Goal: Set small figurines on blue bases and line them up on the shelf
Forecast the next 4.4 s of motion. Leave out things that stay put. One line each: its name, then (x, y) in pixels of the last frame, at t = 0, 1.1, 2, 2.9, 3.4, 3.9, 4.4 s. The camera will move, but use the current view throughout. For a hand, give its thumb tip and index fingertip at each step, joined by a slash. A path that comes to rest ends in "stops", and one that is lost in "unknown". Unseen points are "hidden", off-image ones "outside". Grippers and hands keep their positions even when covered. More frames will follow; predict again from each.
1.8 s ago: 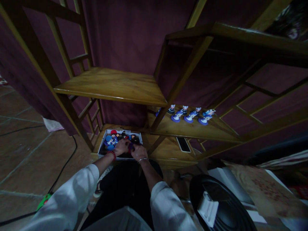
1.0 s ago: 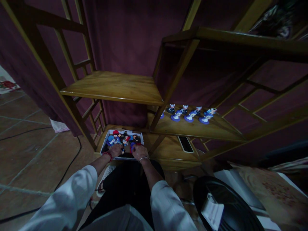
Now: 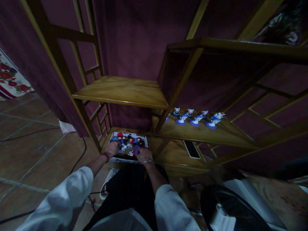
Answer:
left hand: (119, 146)/(121, 146) (117, 144)/(120, 141) (121, 142)/(122, 141) (124, 143)/(123, 144) stops

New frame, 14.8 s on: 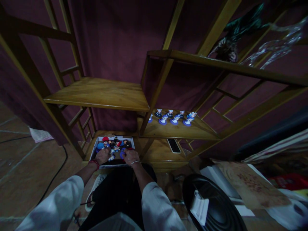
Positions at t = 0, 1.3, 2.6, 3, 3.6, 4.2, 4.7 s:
left hand: (110, 154)/(110, 153) (117, 151)/(116, 151) (155, 123)/(146, 111) (156, 123)/(147, 112) stops
right hand: (123, 155)/(124, 153) (124, 155)/(123, 152) (200, 126)/(204, 122) (193, 122)/(196, 118) (188, 122)/(191, 120) (190, 122)/(192, 119) (191, 121)/(196, 117)

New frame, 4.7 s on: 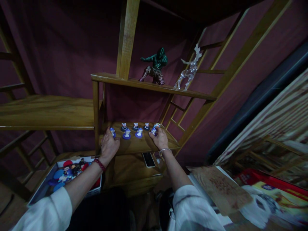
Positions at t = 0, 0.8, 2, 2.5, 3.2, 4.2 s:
right hand: (152, 132)/(156, 128) (137, 133)/(141, 128) (127, 136)/(131, 127) (127, 135)/(129, 130) stops

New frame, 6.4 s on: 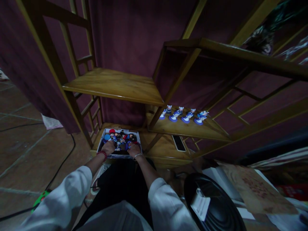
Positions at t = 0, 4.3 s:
left hand: (115, 146)/(115, 147) (123, 145)/(125, 146)
right hand: (129, 150)/(128, 146) (133, 143)/(133, 138)

